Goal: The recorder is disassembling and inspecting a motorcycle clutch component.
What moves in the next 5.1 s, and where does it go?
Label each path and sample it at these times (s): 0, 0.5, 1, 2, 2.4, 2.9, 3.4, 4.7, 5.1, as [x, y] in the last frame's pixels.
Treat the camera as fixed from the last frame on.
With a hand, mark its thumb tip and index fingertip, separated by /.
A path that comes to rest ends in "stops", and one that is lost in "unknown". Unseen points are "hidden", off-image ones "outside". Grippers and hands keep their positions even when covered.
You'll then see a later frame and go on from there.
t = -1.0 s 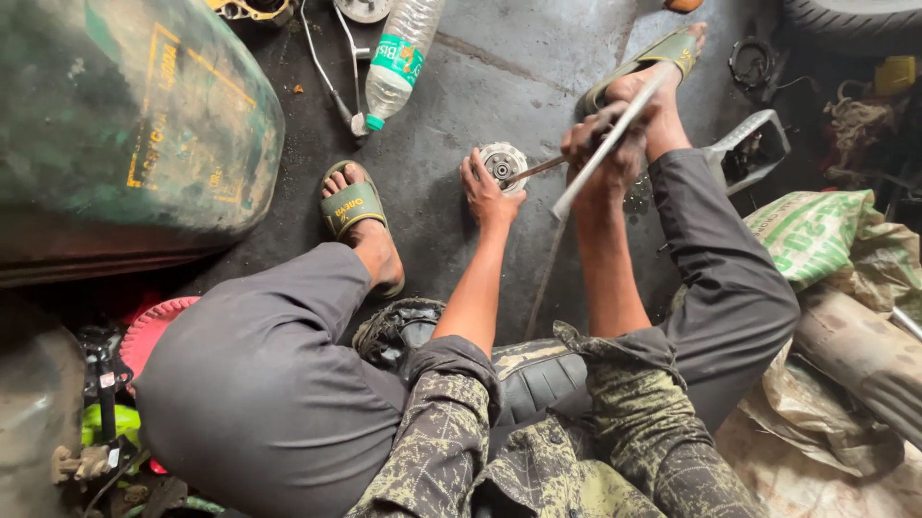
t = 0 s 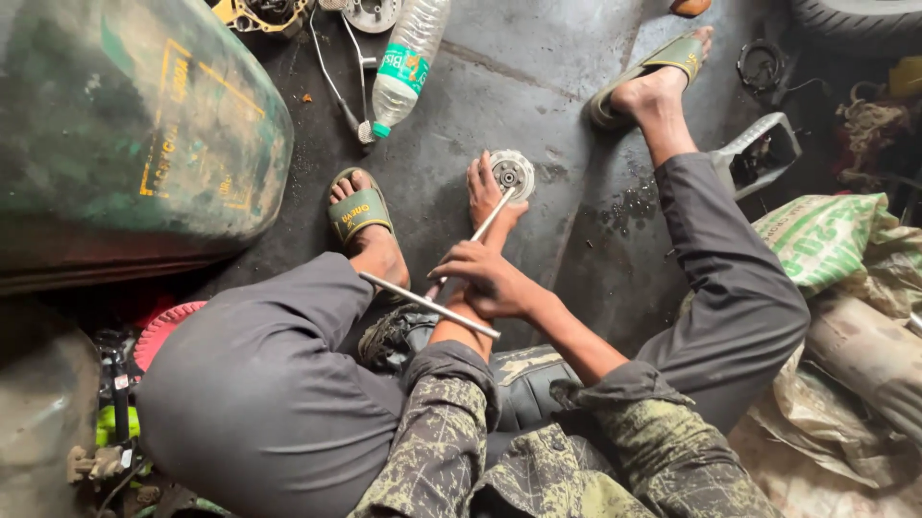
metal T-handle socket wrench: [444, 279] [562, 175] [586, 143] [591, 136] [590, 134] [592, 149] [597, 155] [596, 152] [600, 148]
right hand: [472, 293]/[431, 271] [591, 199]/[559, 176] [632, 87]/[599, 109] [656, 114]/[613, 122] [618, 138]/[621, 106] [632, 115]/[612, 109] [631, 160]/[624, 126] [661, 123]/[685, 100] [647, 140]/[608, 120]

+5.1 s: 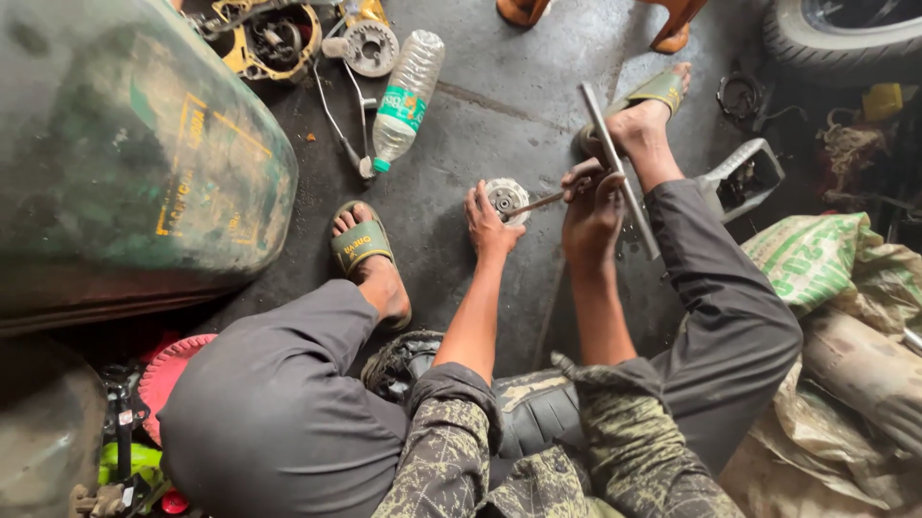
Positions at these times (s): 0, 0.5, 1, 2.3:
metal T-handle socket wrench: [581, 186] [588, 206] [581, 216] [574, 172]
right hand: [623, 179]/[587, 160] [631, 163]/[602, 174] [607, 219]/[617, 188] [590, 161]/[586, 137]

